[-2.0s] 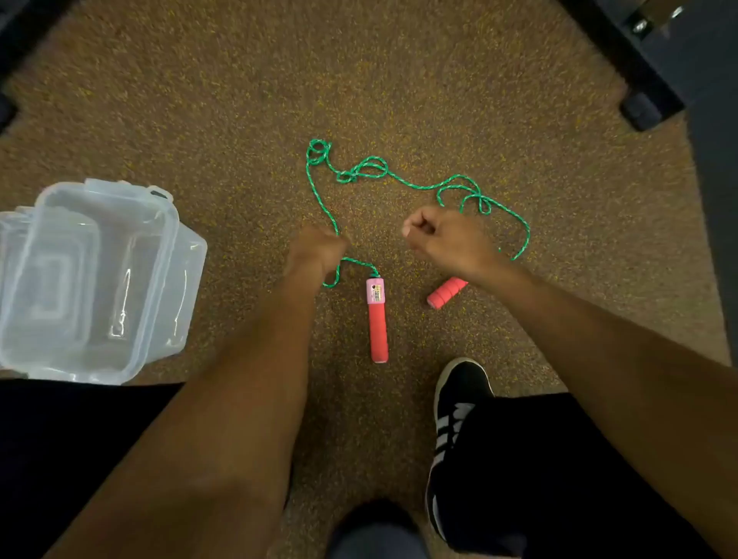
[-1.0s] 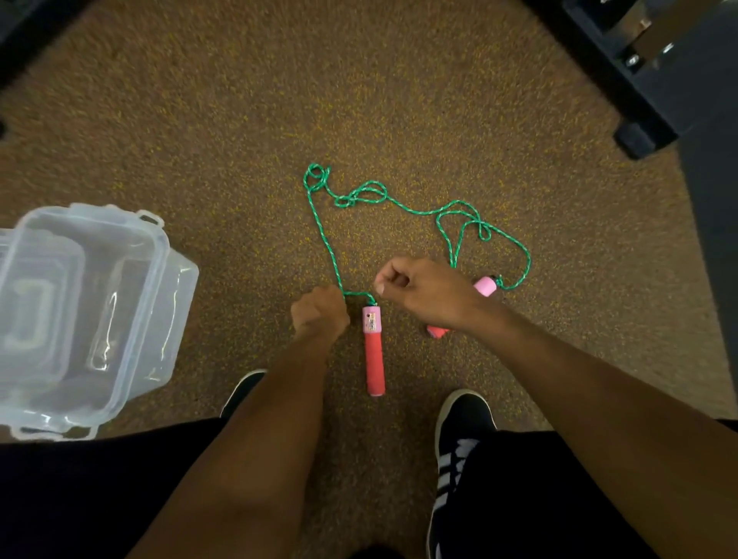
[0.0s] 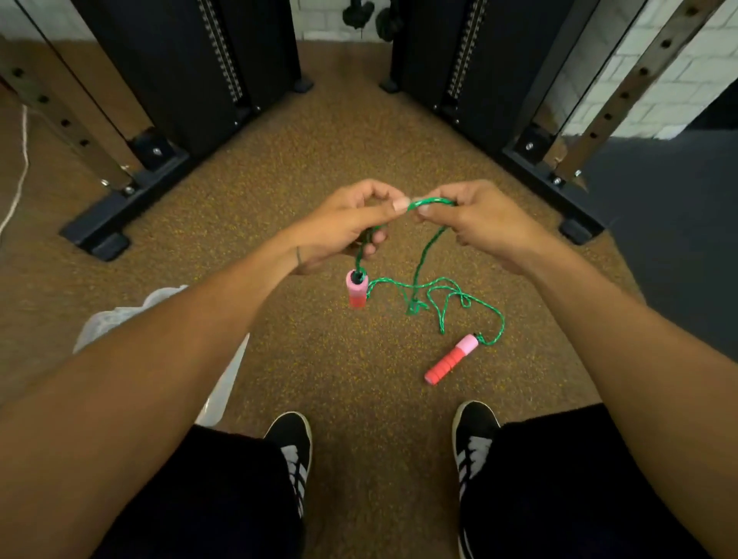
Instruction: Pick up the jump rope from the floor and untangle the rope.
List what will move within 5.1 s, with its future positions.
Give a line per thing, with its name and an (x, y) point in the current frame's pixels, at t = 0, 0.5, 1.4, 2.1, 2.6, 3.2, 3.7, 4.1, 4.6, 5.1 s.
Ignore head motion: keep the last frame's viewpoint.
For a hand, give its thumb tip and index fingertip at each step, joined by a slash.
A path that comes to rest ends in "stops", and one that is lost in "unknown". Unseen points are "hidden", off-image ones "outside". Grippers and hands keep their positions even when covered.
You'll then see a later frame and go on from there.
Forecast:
green jump rope with red and pink handles: (415, 286) (430, 254) (448, 156) (443, 185) (437, 136) (442, 280) (431, 184) (428, 270) (428, 275) (411, 259)
left hand: (403, 207)/(402, 212) (403, 176)/(383, 213) (358, 151)/(359, 186) (332, 152)/(325, 177) (360, 100)/(363, 125) (436, 211)/(442, 205) (406, 207)/(408, 170) (367, 160)/(364, 185) (452, 202)/(435, 226) (377, 249)/(344, 276)
right hand: (415, 208)/(415, 220) (508, 93)/(503, 132) (489, 123)/(484, 162) (501, 132)/(514, 173) (518, 113)/(525, 159) (428, 160)/(441, 200) (455, 162)/(454, 194) (473, 165)/(482, 199) (440, 167)/(452, 201) (538, 85)/(538, 124)

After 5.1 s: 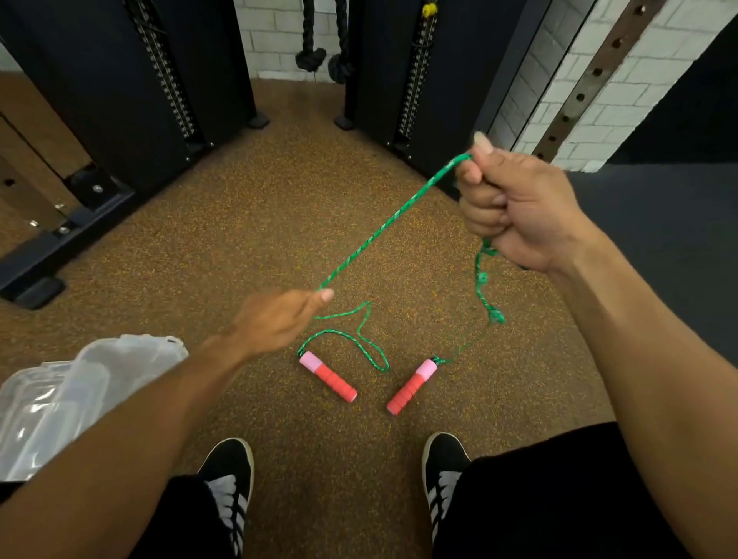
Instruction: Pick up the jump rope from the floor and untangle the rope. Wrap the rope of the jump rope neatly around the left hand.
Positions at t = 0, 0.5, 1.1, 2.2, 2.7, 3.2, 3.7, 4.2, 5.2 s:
green jump rope with red and pink handles: (363, 309) (337, 322) (335, 337) (344, 330) (356, 329) (356, 329) (358, 325) (364, 311) (341, 311)
left hand: (331, 295)/(299, 322) (330, 189)/(330, 228) (254, 284)/(246, 288) (391, 196)/(384, 253) (364, 270)/(388, 271) (407, 255)/(404, 302) (402, 234)/(377, 281) (350, 178)/(390, 185) (338, 195)/(370, 189)
right hand: (470, 146)/(472, 182) (431, 204)/(444, 238) (417, 218)/(424, 244) (397, 217)/(404, 246) (403, 211)/(411, 241) (393, 214)/(401, 245) (435, 183)/(452, 187) (395, 226)/(392, 239) (379, 243)/(368, 260)

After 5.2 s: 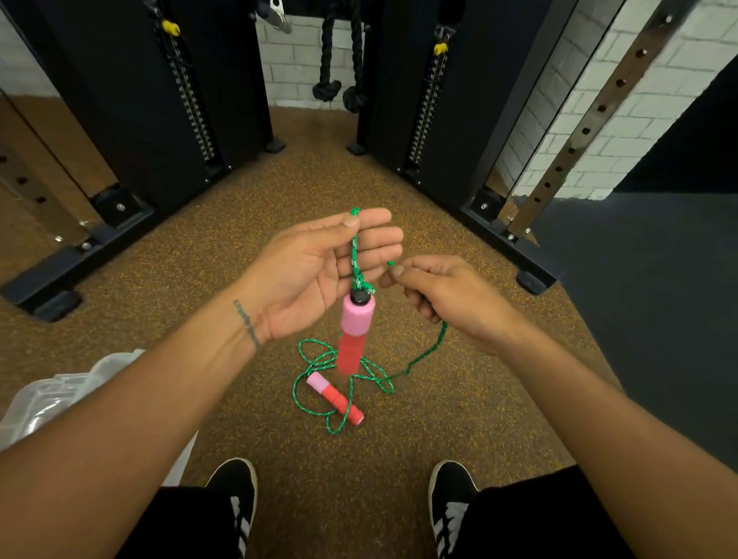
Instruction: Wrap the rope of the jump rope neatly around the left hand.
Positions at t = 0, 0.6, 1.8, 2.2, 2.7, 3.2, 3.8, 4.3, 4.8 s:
green jump rope with red and pink handles: (354, 334) (351, 334) (351, 338) (376, 334) (358, 323) (346, 318) (361, 318) (363, 323) (363, 305)
left hand: (355, 224)/(386, 218) (338, 185)/(382, 213) (384, 263)/(416, 262) (405, 251)/(436, 262) (384, 220)/(417, 216) (378, 219)/(396, 201) (398, 242)/(432, 258) (418, 253)/(453, 266) (408, 229)/(449, 224)
right hand: (392, 269)/(380, 285) (375, 290)/(405, 311) (399, 248)/(401, 265) (422, 214)/(423, 234) (391, 259)/(385, 276) (371, 286)/(379, 306) (427, 208)/(428, 222) (435, 203)/(426, 225) (408, 236)/(391, 255)

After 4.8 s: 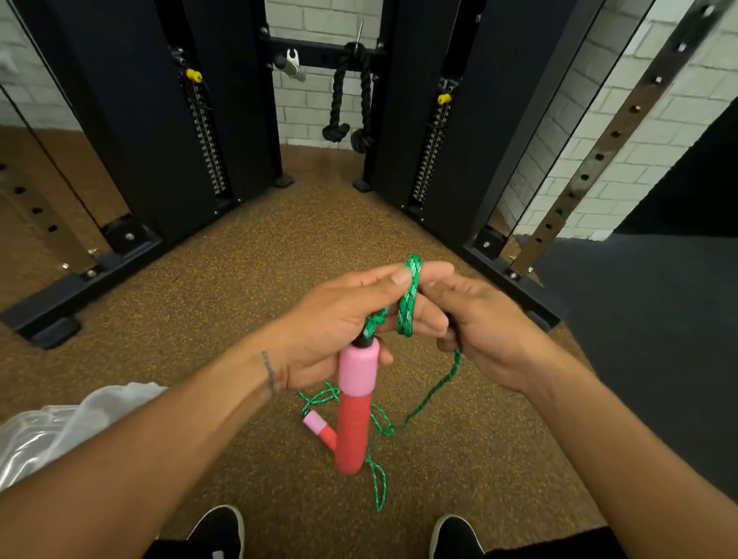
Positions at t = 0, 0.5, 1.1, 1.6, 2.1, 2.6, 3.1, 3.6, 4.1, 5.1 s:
green jump rope with red and pink handles: (367, 352) (362, 343) (355, 348) (367, 360) (362, 338) (349, 333) (366, 351) (369, 358) (354, 329) (366, 357)
left hand: (415, 278)/(456, 273) (401, 270)/(426, 252) (399, 284)/(424, 292) (425, 287)/(458, 306) (402, 251)/(442, 251) (381, 240)/(416, 250) (414, 276)/(452, 305) (420, 288)/(460, 310) (395, 252)/(424, 233) (422, 297)/(461, 306)
right hand: (414, 281)/(396, 299) (385, 324)/(375, 342) (412, 281)/(410, 298) (431, 262)/(421, 276) (404, 305)/(386, 313) (374, 323)/(375, 354) (428, 265)/(430, 274) (432, 255)/(423, 277) (389, 308)/(381, 330) (436, 250)/(431, 266)

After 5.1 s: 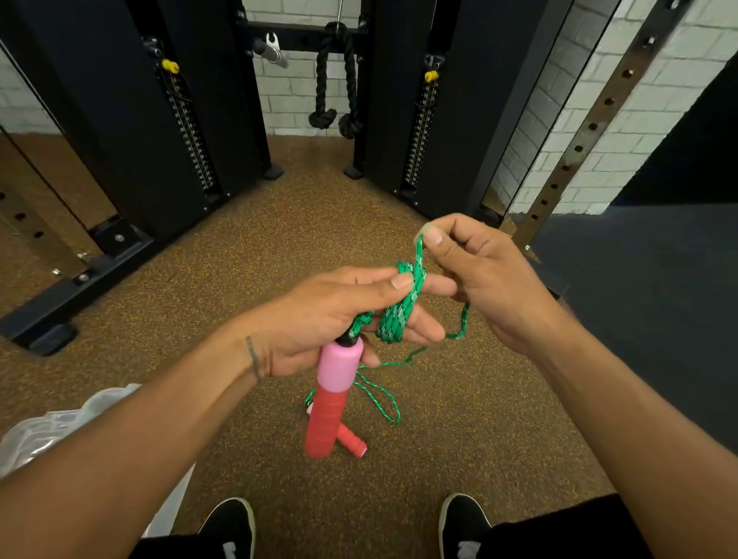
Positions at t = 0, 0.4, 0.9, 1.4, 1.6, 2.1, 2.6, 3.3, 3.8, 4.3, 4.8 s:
green jump rope with red and pink handles: (357, 343) (353, 319) (334, 312) (347, 333) (353, 336) (354, 317) (347, 316) (331, 301) (332, 311) (352, 322) (348, 310)
left hand: (410, 277)/(452, 285) (381, 236)/(422, 226) (376, 240)/(404, 244) (403, 266)/(428, 286) (410, 269)/(450, 295) (391, 236)/(431, 238) (400, 250)/(428, 260) (363, 226)/(380, 213) (351, 234)/(383, 251) (394, 266)/(412, 294) (385, 242)/(424, 265)
right hand: (424, 229)/(420, 246) (372, 301)/(367, 319) (386, 287)/(396, 316) (408, 255)/(416, 264) (419, 241)/(421, 255) (404, 255)/(396, 288) (429, 226)/(416, 263) (360, 320)/(375, 354) (349, 342)/(356, 366) (404, 270)/(409, 275) (398, 270)/(384, 286)

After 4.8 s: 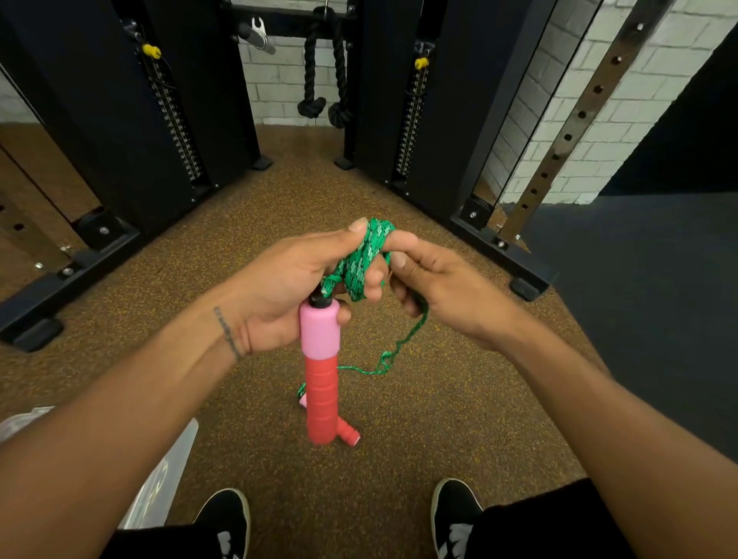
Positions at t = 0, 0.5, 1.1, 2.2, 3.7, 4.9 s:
green jump rope with red and pink handles: (337, 297) (340, 298) (334, 300) (341, 297) (355, 312) (314, 264)
left hand: (372, 228)/(412, 251) (375, 232)/(407, 229) (376, 272)/(397, 263) (380, 244)/(408, 242) (393, 267)/(417, 303) (296, 154)/(346, 158)
right hand: (387, 257)/(373, 274) (364, 292)/(362, 312) (394, 255)/(401, 285) (368, 277)/(355, 294) (387, 261)/(397, 262) (348, 289)/(357, 331)

